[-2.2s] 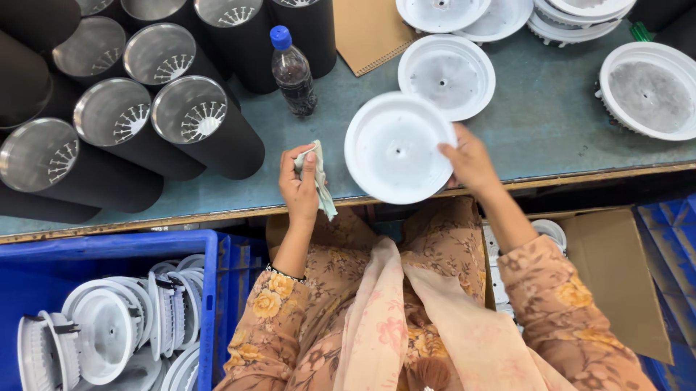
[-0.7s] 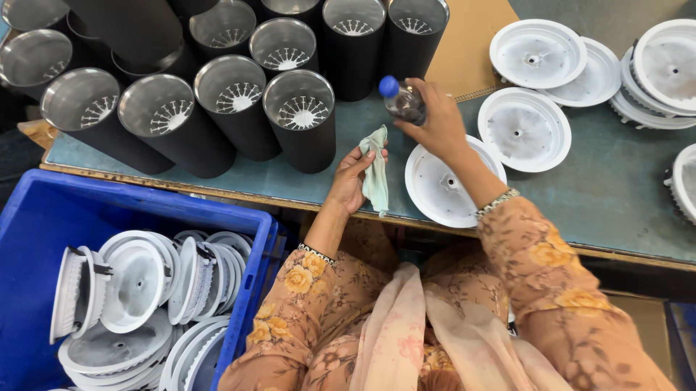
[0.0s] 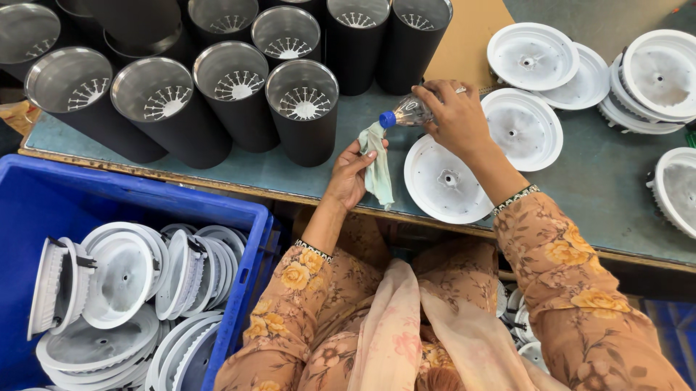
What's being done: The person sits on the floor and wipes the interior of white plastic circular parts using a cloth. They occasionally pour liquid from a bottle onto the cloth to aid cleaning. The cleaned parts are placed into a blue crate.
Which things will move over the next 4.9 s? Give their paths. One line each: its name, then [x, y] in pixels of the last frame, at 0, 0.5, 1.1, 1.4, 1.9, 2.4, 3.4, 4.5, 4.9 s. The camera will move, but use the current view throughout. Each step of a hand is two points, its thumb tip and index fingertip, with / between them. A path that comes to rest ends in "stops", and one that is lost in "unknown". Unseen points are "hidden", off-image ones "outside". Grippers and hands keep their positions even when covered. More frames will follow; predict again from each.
light green cloth: [376, 164] [376, 165] [379, 165] [372, 161] [372, 163] [375, 162] [371, 162] [387, 179] [387, 179]
clear bottle with blue cap: [419, 110] [418, 103] [421, 105] [409, 94] [388, 75] [395, 73] stops
left hand: [374, 152]/[378, 136] [375, 152]/[379, 135] [377, 153]/[380, 137] [369, 156]/[371, 137] [369, 154]/[371, 134] [371, 156]/[372, 136] [371, 155]/[370, 134] [388, 175]/[392, 152] [393, 170]/[401, 152]
right hand: [426, 123]/[415, 89] [432, 113]/[413, 85] [428, 119]/[413, 86] [407, 123]/[410, 76] [377, 98]/[398, 62] [503, 137]/[507, 131] [532, 189]/[527, 189] [492, 183]/[496, 172] [484, 188]/[494, 172]

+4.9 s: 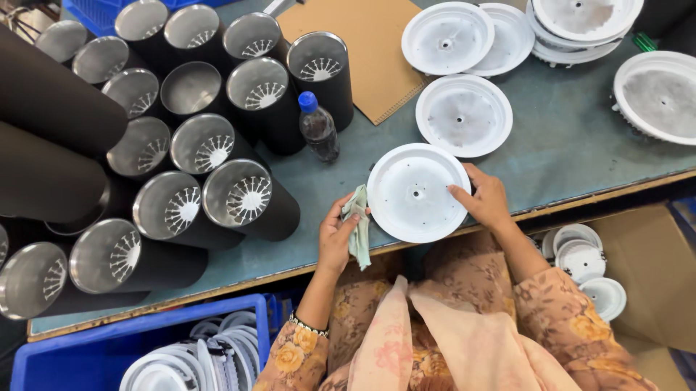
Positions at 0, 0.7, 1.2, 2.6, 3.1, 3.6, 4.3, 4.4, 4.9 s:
white plastic circular part: [419, 192] [421, 186] [421, 186] [426, 182] [427, 182] [400, 179] [410, 194] [410, 198] [419, 201]
light green cloth: [358, 225] [353, 219] [347, 218] [398, 149] [391, 189] [379, 148] [449, 182] [449, 187] [400, 235]
left hand: [359, 215]/[358, 193] [351, 209]/[344, 188] [345, 208]/[338, 187] [385, 166]/[395, 141] [428, 164]/[431, 134] [385, 160]/[384, 135] [437, 202]/[465, 180] [439, 208]/[467, 186] [453, 247]/[476, 230]
right hand: [450, 187]/[452, 165] outside outside [462, 177]/[463, 146] [467, 172]/[467, 147] [467, 171]/[462, 150] [466, 159]/[449, 157] [451, 160]/[440, 156] [442, 168]/[432, 159]

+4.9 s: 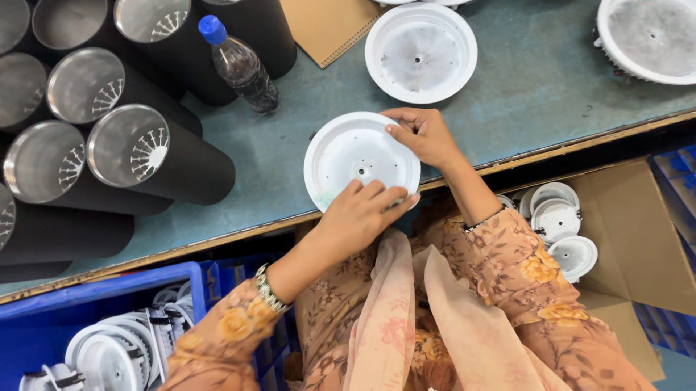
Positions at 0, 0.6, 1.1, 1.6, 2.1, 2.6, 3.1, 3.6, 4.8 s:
light green cloth: [326, 202] [396, 194] [329, 226] [339, 220] [366, 214] [329, 214] [321, 218] [333, 200] [326, 213]
left hand: [384, 217]/[410, 199] [382, 218]/[411, 191] [339, 243]/[359, 217] [358, 239]/[383, 213] [351, 231]/[364, 216] [391, 203]/[405, 198] [339, 230]/[351, 227] [388, 209]/[399, 209] [323, 224]/[331, 215]

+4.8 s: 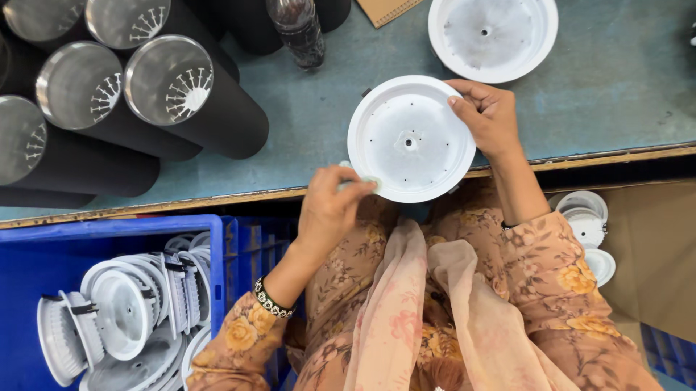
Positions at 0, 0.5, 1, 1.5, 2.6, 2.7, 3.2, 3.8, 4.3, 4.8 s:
light green cloth: [364, 181] [353, 148] [439, 75] [364, 110] [393, 171] [381, 174] [348, 171] [373, 182] [442, 177] [393, 196]
left hand: [358, 193]/[370, 185] [349, 152]/[354, 147] [431, 76]/[436, 70] [360, 113]/[364, 109] [382, 185]/[390, 163] [373, 177]/[387, 162] [367, 186]/[382, 180] [403, 202]/[409, 193] [441, 181]/[444, 181] [384, 203]/[388, 200]

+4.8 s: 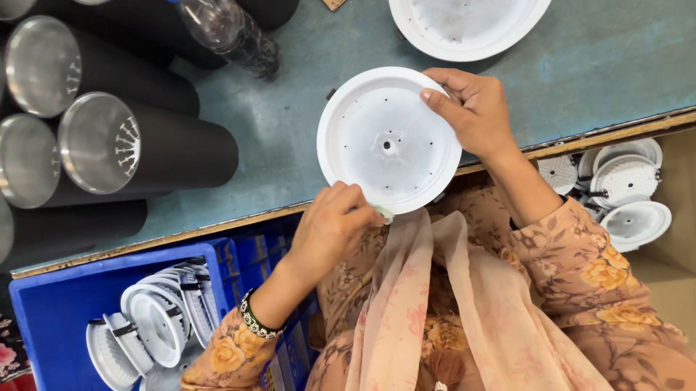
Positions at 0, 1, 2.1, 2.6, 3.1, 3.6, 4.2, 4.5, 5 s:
light green cloth: [382, 215] [404, 199] [406, 197] [410, 189] [426, 181] [368, 178] [383, 180] stops
left hand: [373, 224]/[376, 221] [396, 211]/[429, 195] [394, 216]/[425, 191] [403, 202]/[433, 178] [415, 194]/[445, 172] [354, 188]/[376, 166] [366, 194]/[373, 171] [366, 190]/[375, 167] [368, 184]/[371, 165]
right hand: [424, 94]/[416, 78] [421, 93]/[415, 81] [421, 88]/[412, 76] [420, 87]/[410, 76] [420, 82]/[413, 72] [455, 187]/[459, 180] [441, 146]/[445, 143] [445, 158]/[449, 154] [478, 171]/[476, 171]

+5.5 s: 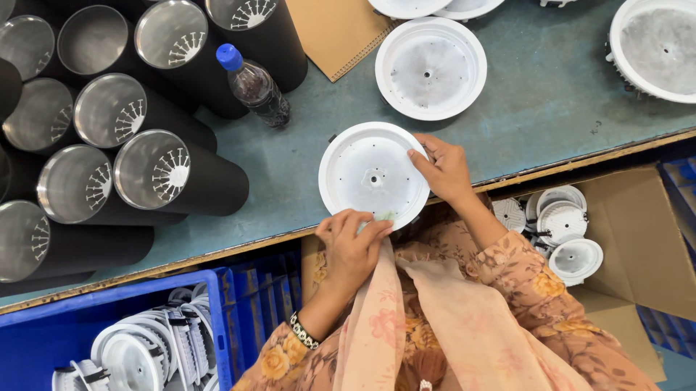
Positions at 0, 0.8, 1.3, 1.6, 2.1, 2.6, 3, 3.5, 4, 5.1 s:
white plastic circular part: [374, 177] [378, 174] [376, 175] [376, 176] [375, 178] [357, 141] [366, 136] [437, 34] outside outside
light green cloth: [384, 220] [394, 213] [376, 221] [405, 212] [321, 207] [306, 214] [311, 211] [337, 203] [341, 197] [341, 197]
white plastic circular part: [410, 5] [410, 5] [410, 5] [410, 5] [410, 5] [410, 5] [410, 5] [410, 5] [410, 5] outside
left hand: [384, 232]/[389, 225] [394, 225]/[397, 223] [378, 228]/[375, 224] [412, 217]/[410, 213] [322, 216]/[323, 212] [294, 175]/[299, 154] [301, 166]/[307, 149] [349, 180]/[349, 167] [352, 175]/[352, 167] [352, 177]/[353, 173]
right hand: [410, 153]/[406, 140] [414, 150]/[409, 136] [414, 150]/[409, 138] [414, 151]/[409, 137] [413, 155]/[409, 139] [439, 114]/[416, 89] [418, 120]/[418, 90] [493, 34]/[490, 10] outside outside

